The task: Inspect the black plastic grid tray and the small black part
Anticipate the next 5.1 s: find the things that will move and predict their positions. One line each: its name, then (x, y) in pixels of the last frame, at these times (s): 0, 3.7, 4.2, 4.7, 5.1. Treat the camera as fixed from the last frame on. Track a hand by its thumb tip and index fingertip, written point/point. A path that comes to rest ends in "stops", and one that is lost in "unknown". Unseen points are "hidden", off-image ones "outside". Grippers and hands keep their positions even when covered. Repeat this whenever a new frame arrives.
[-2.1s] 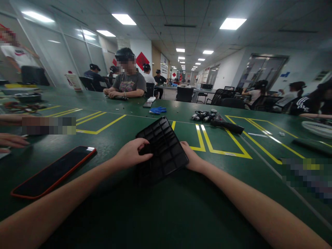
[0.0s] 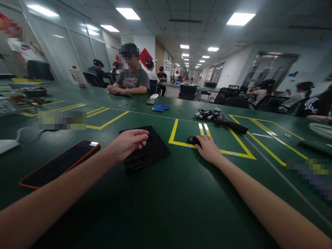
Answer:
black plastic grid tray: (146, 149) (178, 163) (178, 163) (167, 144) (148, 136)
small black plastic part: (195, 140) hidden hidden hidden (211, 140)
left hand: (146, 140)/(148, 137) (155, 151)/(156, 149) (165, 168)/(164, 154) (159, 148)/(158, 141) (143, 135)/(142, 131)

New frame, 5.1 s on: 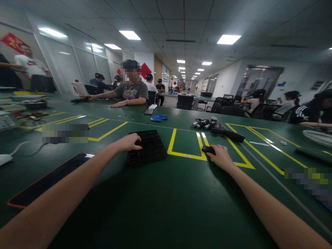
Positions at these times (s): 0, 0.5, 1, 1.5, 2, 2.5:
left hand: (142, 146)/(142, 142) (173, 172)/(182, 167) outside/(203, 216) (170, 176)/(175, 174) (145, 133)/(147, 135) (145, 149)/(140, 146)
right hand: (209, 152)/(211, 147) (181, 169)/(182, 159) (207, 152)/(210, 145) (208, 152)/(210, 147) (208, 151)/(210, 146) (204, 153)/(205, 148)

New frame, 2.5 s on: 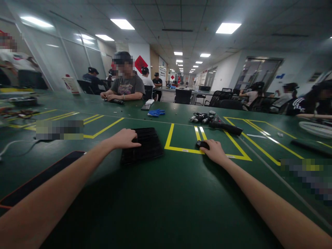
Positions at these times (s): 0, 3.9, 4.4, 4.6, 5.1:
black plastic grid tray: (142, 145) (170, 157) (141, 149) stops
left hand: (141, 145)/(136, 142) (158, 160)/(160, 151) (139, 146)/(140, 140) (153, 148)/(161, 144) (176, 190)/(183, 182)

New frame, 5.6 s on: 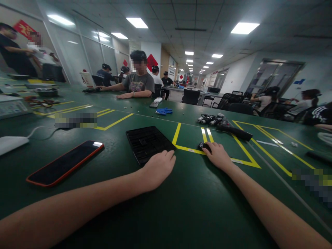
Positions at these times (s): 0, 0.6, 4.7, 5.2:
black plastic grid tray: (149, 144) (149, 144) (190, 159) (190, 159)
left hand: (170, 168)/(177, 162) (170, 167)/(175, 168) (177, 154)/(172, 158) (173, 150)/(171, 149)

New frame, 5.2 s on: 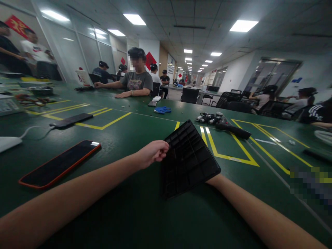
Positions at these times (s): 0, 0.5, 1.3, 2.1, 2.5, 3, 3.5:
black plastic grid tray: (189, 158) (180, 152) (147, 142) (147, 142) (147, 142) (146, 142) (169, 148)
small black plastic part: hidden hidden (213, 148) (209, 146) (208, 145) (209, 146) (195, 148)
left hand: (171, 150)/(169, 148) (168, 152)/(167, 144) (176, 166)/(186, 163) (192, 215)/(203, 210) (175, 167)/(179, 168) (144, 140)/(146, 134) (165, 148)/(162, 143)

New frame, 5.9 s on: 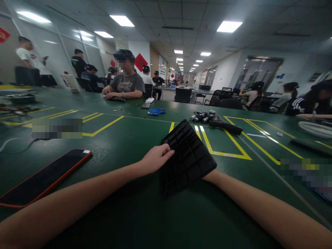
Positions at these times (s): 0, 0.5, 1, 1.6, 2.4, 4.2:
black plastic grid tray: (186, 158) (186, 158) (169, 145) (144, 143) (144, 143) (181, 175)
small black plastic part: hidden hidden (194, 145) (207, 144) (202, 145) hidden
left hand: (173, 150)/(168, 157) (169, 152)/(169, 149) (159, 148)/(157, 141) (140, 128)/(140, 125) (193, 216)/(202, 210) (171, 180)/(168, 167)

